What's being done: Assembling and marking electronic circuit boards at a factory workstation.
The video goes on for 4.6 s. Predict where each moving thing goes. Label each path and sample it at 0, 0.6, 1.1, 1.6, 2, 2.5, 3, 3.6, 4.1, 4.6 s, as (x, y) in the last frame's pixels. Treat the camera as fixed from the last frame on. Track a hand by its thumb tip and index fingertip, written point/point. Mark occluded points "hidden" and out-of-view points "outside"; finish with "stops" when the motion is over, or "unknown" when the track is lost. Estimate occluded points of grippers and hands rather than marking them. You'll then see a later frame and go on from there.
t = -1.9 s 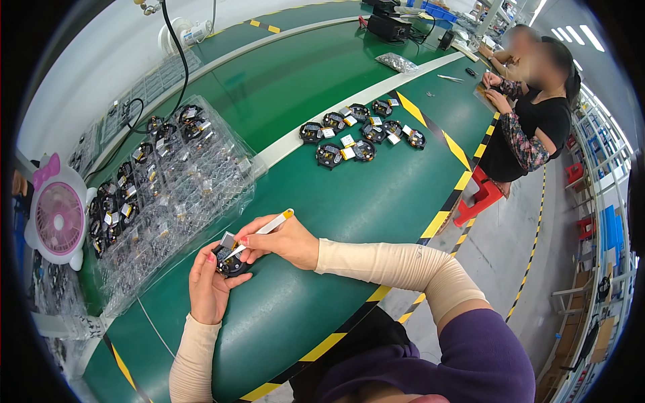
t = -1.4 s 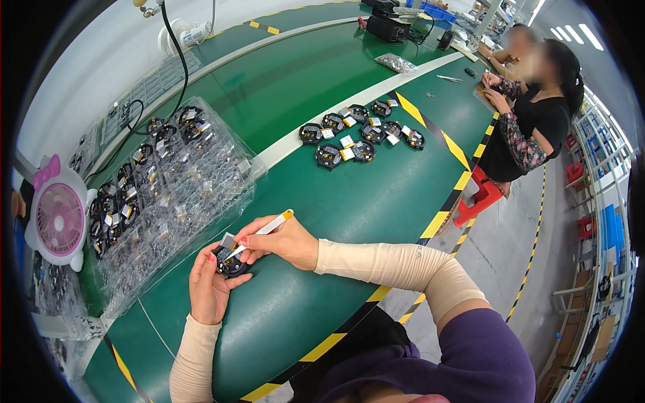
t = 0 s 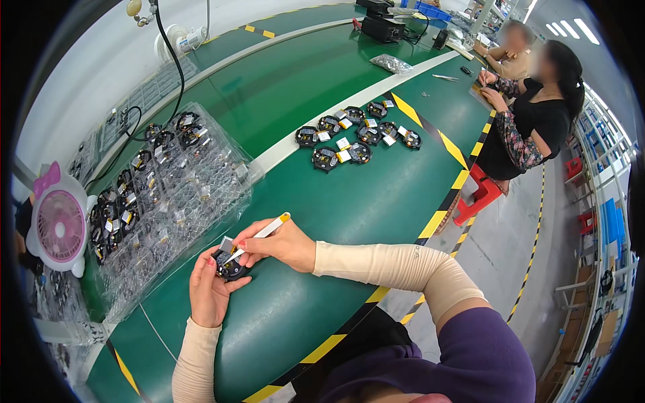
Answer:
metal tweezers with yellow end: (258, 237) hidden hidden (265, 230) (263, 234) (265, 232) (260, 280) (260, 283) (241, 268) (250, 254)
round black circuit module with battery: (230, 264) hidden hidden (236, 254) (237, 254) (237, 253) (234, 252) (239, 251) (230, 255) (305, 164)

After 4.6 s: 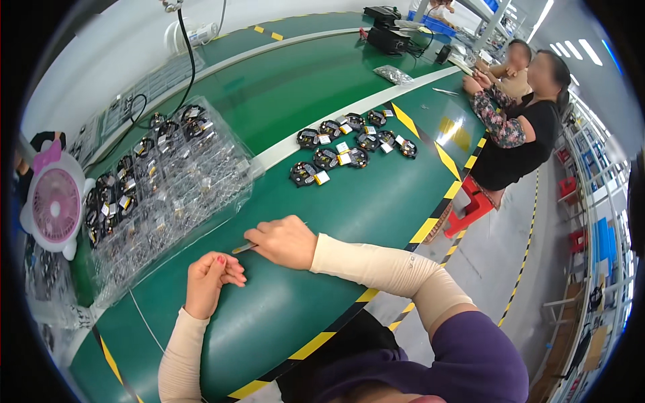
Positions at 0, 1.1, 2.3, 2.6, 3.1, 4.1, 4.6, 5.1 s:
metal tweezers with yellow end: (245, 248) (251, 232) (253, 230) (253, 230) (254, 230) (254, 231) (254, 231) hidden
left hand: (221, 255)/(236, 260) (219, 253)/(233, 257) outside outside outside/(172, 402) outside outside outside
right hand: (256, 244)/(258, 237) (259, 237)/(256, 226) stops

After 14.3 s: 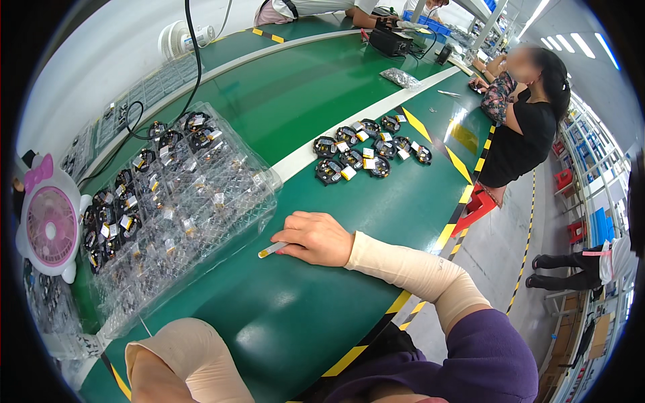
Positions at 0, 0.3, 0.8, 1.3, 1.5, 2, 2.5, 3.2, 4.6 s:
metal tweezers with yellow end: (274, 248) (276, 245) (275, 240) (273, 241) (275, 242) (271, 236) (280, 238) (280, 301) (287, 309)
round black circuit module with battery: (98, 260) (98, 260) (98, 260) (98, 260) (98, 260) (98, 260) (101, 252) (203, 273) (245, 284)
right hand: (284, 252)/(278, 239) (287, 249)/(282, 239) (283, 244)/(279, 236) (280, 247)/(276, 238) (283, 246)/(280, 237) (281, 236)/(276, 229) (287, 239)/(283, 233) (259, 284)/(241, 277) (265, 282)/(256, 282)

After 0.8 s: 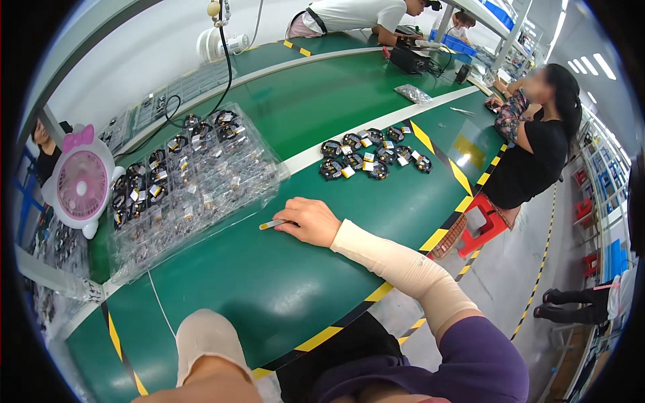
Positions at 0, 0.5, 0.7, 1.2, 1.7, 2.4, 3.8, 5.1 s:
metal tweezers with yellow end: (274, 224) (272, 225) (273, 226) (270, 220) (279, 223) (267, 272) (271, 279) (263, 241)
round black circuit module with battery: (121, 218) (121, 218) (121, 218) (121, 218) (121, 218) (208, 237) (242, 253) (237, 251)
right hand: (280, 228)/(278, 221) (277, 230)/(275, 222) (280, 230)/(278, 222) (279, 221)/(276, 214) (284, 225)/(281, 219) (251, 255)/(237, 244) (257, 254)/(248, 250) (260, 237)/(249, 234)

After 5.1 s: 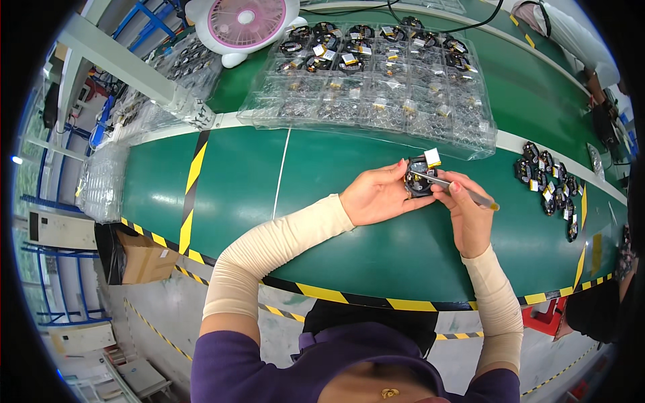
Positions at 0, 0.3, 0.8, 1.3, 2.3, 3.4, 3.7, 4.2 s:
metal tweezers with yellow end: (453, 188) (454, 189) (456, 193) (457, 190) (447, 202) (451, 191) stops
left hand: (404, 157)/(432, 160) (405, 159)/(433, 162) (401, 153)/(434, 165) (403, 152)/(425, 160) (409, 177)/(424, 171) (412, 176)/(427, 173) (408, 159)/(427, 170) (405, 155)/(426, 169)
right hand: (455, 183)/(444, 172) (454, 184)/(442, 174) (449, 191)/(443, 179) (453, 188)/(447, 176) (436, 198)/(432, 187) (451, 184)/(444, 175) stops

